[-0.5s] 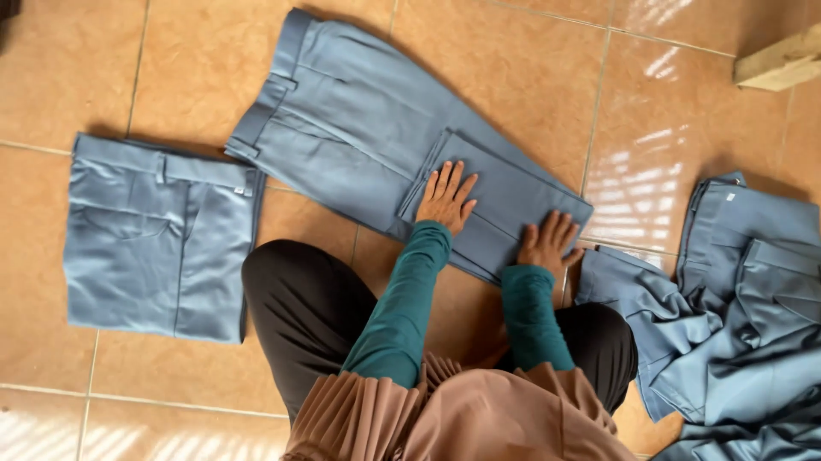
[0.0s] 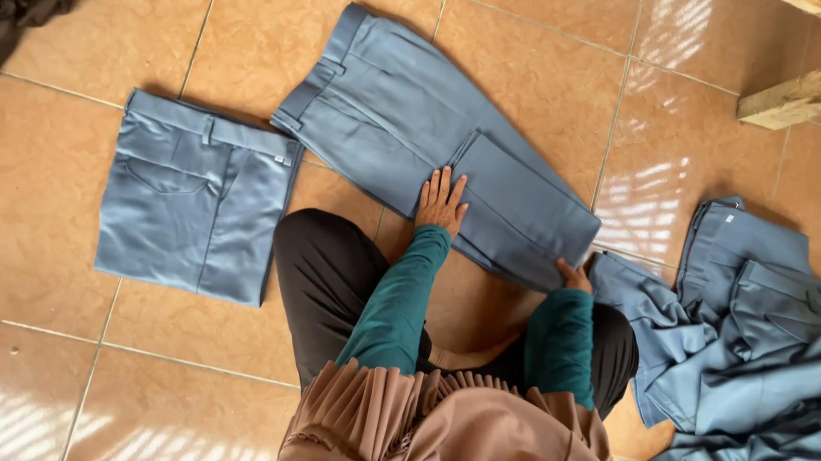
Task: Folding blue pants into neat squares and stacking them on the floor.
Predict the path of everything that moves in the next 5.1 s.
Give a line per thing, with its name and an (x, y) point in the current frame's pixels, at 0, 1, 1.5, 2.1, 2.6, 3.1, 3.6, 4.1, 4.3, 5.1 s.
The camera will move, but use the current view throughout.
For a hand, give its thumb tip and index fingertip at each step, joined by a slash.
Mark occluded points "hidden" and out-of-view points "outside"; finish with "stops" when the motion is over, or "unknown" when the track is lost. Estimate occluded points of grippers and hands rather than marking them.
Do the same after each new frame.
blue pants: (430, 151) (484, 188) (490, 204) (478, 200) (481, 196) (479, 203) (478, 209) (464, 193) (472, 200) (484, 194)
left hand: (467, 204)/(464, 176) (428, 152)/(406, 151) (430, 223)/(406, 202) (450, 204)/(450, 179) (452, 204)/(453, 178) (414, 208)/(396, 181) (426, 227)/(395, 212) (547, 202)/(534, 172) (501, 222)/(494, 204) (480, 208)/(494, 185)
right hand: (558, 256)/(577, 252) (472, 203)/(496, 184) (521, 246)/(530, 221) (505, 192)/(519, 171) (472, 225)/(492, 205) (509, 249)/(533, 232) (464, 296)/(497, 246) (471, 253)/(494, 250) (502, 253)/(515, 244) (513, 222)/(530, 204)

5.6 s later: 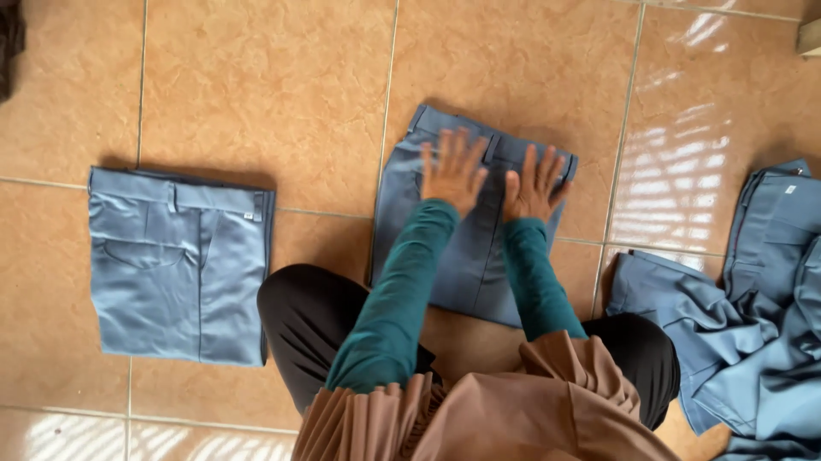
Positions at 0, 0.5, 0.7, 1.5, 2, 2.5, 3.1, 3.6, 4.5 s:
blue pants: (468, 215) (470, 217) (470, 216) (478, 212) (480, 209) (484, 201) (242, 201) (216, 245) (167, 264)
left hand: (486, 169)/(485, 138) (460, 136)/(460, 118) (471, 124)/(467, 118) (412, 189)/(382, 162) (431, 194)/(409, 191) (437, 176)/(421, 169) (178, 183)/(156, 182) (159, 256)/(145, 257) (240, 207)/(211, 184)
right hand: (510, 173)/(532, 147) (542, 162)/(548, 146) (554, 164)/(561, 154) (542, 190)/(572, 163) (527, 218)/(558, 211) (532, 206)/(552, 200) (292, 212)/(310, 174) (258, 263)/(283, 229) (246, 206)/(228, 179)

